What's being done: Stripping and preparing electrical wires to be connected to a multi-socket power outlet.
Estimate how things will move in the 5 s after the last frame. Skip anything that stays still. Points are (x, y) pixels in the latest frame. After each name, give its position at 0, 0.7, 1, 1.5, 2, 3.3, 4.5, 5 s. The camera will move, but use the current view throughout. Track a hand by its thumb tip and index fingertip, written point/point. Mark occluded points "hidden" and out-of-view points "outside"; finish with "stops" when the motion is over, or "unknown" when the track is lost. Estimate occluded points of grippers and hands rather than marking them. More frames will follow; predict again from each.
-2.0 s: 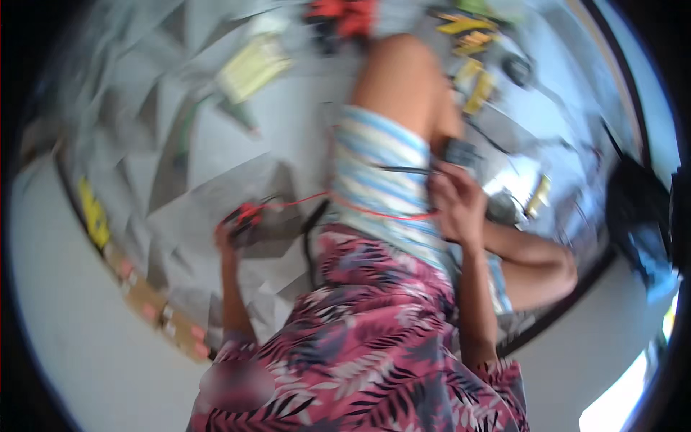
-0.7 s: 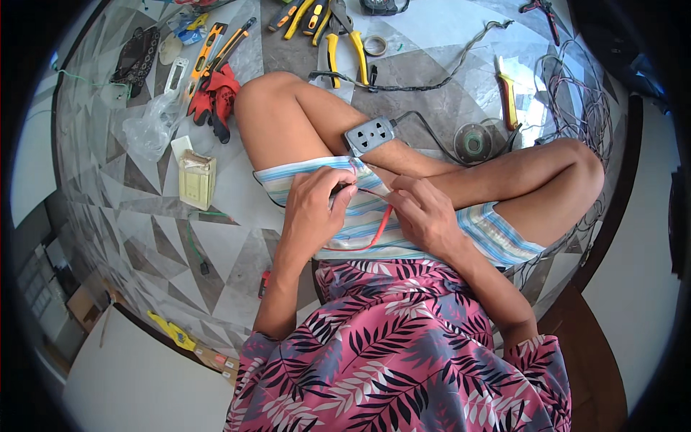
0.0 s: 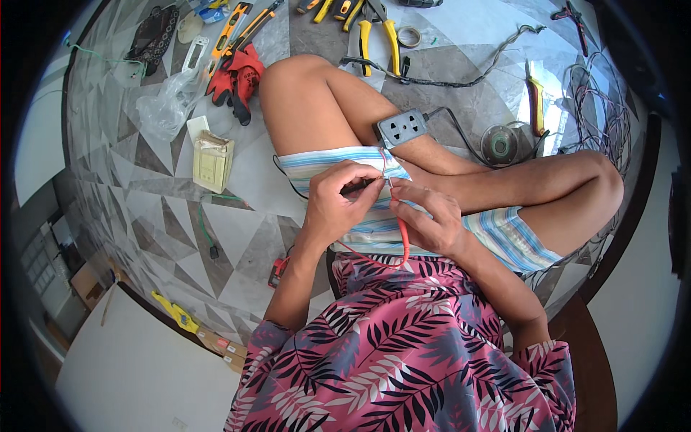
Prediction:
red test probe: (402, 225) (405, 220) (403, 225) (401, 222) (406, 218) (415, 171) (423, 153) (421, 157)
dark gray multi-socket outlet: (402, 127) (402, 127) (402, 127) (402, 127) (402, 127) (401, 126) (413, 115) (413, 116)
left hand: (376, 183)/(376, 172) (368, 178)/(373, 168) (372, 178)/(375, 168) (371, 177)/(378, 167) (373, 179)/(377, 173) (373, 176)/(370, 172) (408, 159)/(403, 146) (402, 162)/(397, 150)
right hand: (398, 216)/(397, 205) (399, 208)/(399, 196) (393, 210)/(394, 201) (390, 208)/(391, 197) (393, 204)/(395, 197) (406, 159)/(405, 147) (422, 151)/(417, 132) (415, 155)/(410, 133)

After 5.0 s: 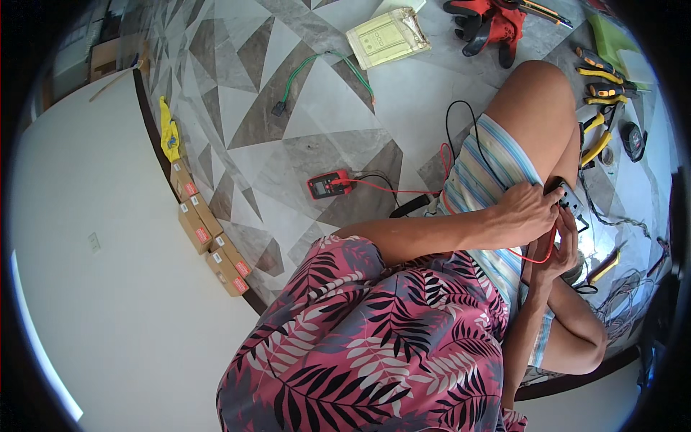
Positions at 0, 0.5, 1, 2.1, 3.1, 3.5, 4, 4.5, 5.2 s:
red test probe: (554, 232) (558, 240) (570, 219) (579, 221) (560, 250) (548, 251) (546, 242) (547, 238) (545, 235)
pink and black twisted wire: hidden (529, 255) (526, 266) hidden hidden (531, 247) (533, 239) (530, 235) (530, 224)
left hand: (540, 220)/(542, 208) (523, 215)/(534, 205) (524, 221)/(529, 211) (537, 231)/(538, 219) (518, 219)/(528, 211) (517, 212)/(523, 208) (518, 211)/(524, 206) (518, 212)/(522, 206) (514, 206)/(523, 201)
right hand: (546, 223)/(560, 210) (556, 228)/(565, 223) (565, 212)/(569, 207) (570, 213)/(572, 207) (558, 237)/(569, 236) (551, 237)/(563, 236) (550, 229)/(560, 225) stops

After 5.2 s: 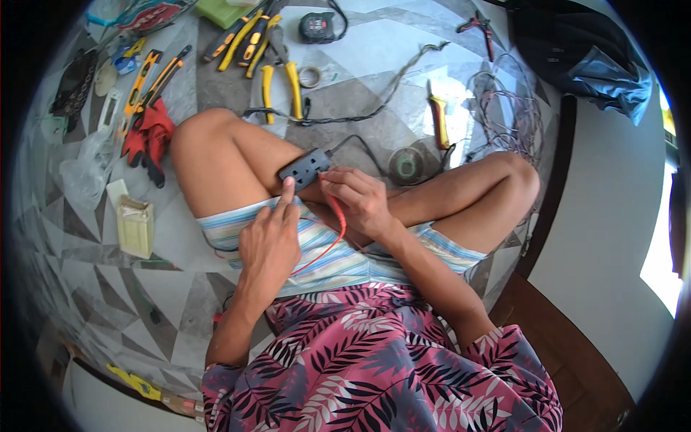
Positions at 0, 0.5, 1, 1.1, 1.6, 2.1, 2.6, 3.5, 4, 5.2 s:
red test probe: (334, 203) (337, 202) (340, 208) (335, 212) (343, 213) (353, 204) (362, 219) (235, 268) (206, 252) hidden
pink and black twisted wire: (313, 216) (319, 222) (317, 223) (316, 223) hidden hidden hidden (296, 214) (313, 221) (582, 151)
left hand: (285, 226)/(286, 214) (287, 226)/(286, 217) (287, 226)/(288, 215) (287, 225)/(288, 215) (313, 214)/(308, 195) (325, 205)/(316, 190) (304, 227)/(305, 212) (226, 283)/(221, 288) (205, 285)/(185, 272) unknown
right hand: (329, 195)/(328, 186) (330, 191)/(329, 182) (328, 198)/(331, 190) (322, 205)/(323, 197) (326, 206)/(318, 192) (324, 204)/(315, 183) (331, 225)/(328, 205) (307, 263)/(295, 242) (332, 234)/(330, 223) (563, 242)/(560, 240)

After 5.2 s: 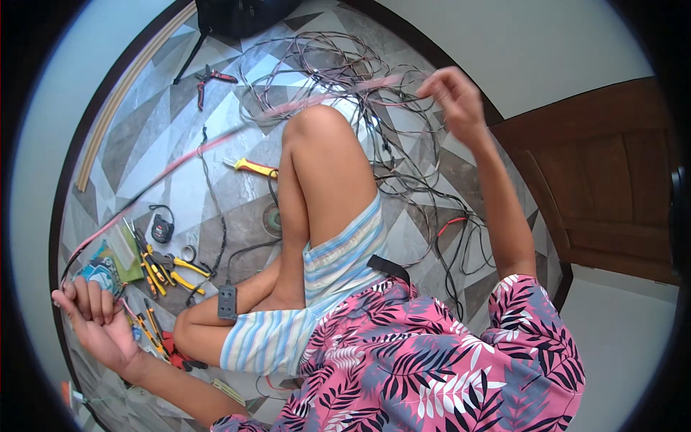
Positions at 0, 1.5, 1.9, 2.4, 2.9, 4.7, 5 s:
pink and black twisted wire: (162, 176) (77, 223) (154, 164) (73, 274) (134, 203) (101, 303) (102, 298)
right hand: (425, 83)/(423, 85) (215, 57)/(220, 51) (153, 152)/(168, 116) (244, 56)/(250, 50) (181, 68)/(213, 62) (240, 283)/(242, 253) (236, 288)/(245, 246)

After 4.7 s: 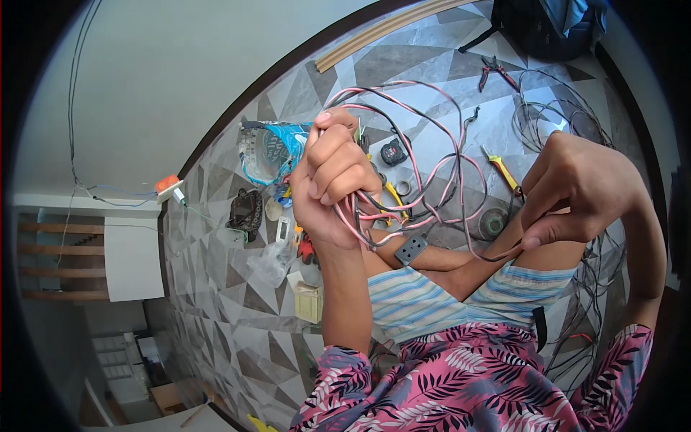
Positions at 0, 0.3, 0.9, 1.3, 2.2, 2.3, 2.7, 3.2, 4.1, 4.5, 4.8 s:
pink and black twisted wire: (394, 162) (400, 160) (475, 201) (287, 157) (371, 161) (466, 191) (288, 168) (287, 184) (320, 180) (362, 171) (384, 178)
left hand: (316, 119)/(313, 123) (318, 120)/(317, 123) (389, 169)/(405, 173) (215, 171)/(215, 168) (383, 160)/(402, 164) (448, 173)/(464, 181) (206, 190)/(209, 180) (205, 207)/(207, 196) (234, 196)/(241, 179) unknown
right hand: (533, 249)/(539, 232) (528, 250)/(545, 230) (518, 157)/(534, 142) (598, 154)/(592, 147) (542, 204)/(537, 191) (509, 191)/(507, 169) (578, 144)/(582, 143) (588, 168)/(585, 157) (586, 185)/(574, 177) (572, 178)/(548, 192) (558, 163)/(537, 184)

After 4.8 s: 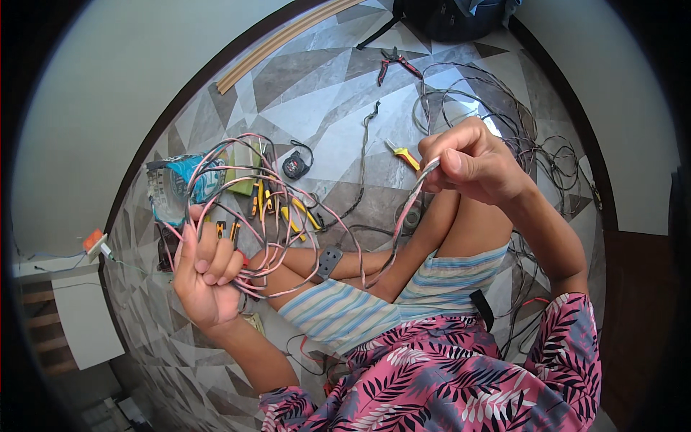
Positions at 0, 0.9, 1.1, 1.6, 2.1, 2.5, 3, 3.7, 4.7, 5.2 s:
pink and black twisted wire: (248, 216) (298, 212) (159, 210) (377, 202) (192, 202) (358, 147) (219, 145) (367, 69) (353, 30) (121, 142)
left hand: (179, 229)/(195, 204) (199, 208)/(201, 211) (112, 257)/(108, 248) (330, 155)/(335, 141) (115, 209)/(114, 215) (335, 116)/(328, 98) (114, 159)/(112, 168) (325, 8)/(339, 7) (162, 12)/(179, 11) (59, 125)/(61, 139)
right hand: (449, 154)/(429, 180) (409, 162)/(409, 153) (475, 104)/(481, 104) (372, 203)/(378, 169) (564, 114)/(561, 113) (438, 189)/(428, 168) (508, 129)/(516, 123) (436, 69)/(442, 52) unknown

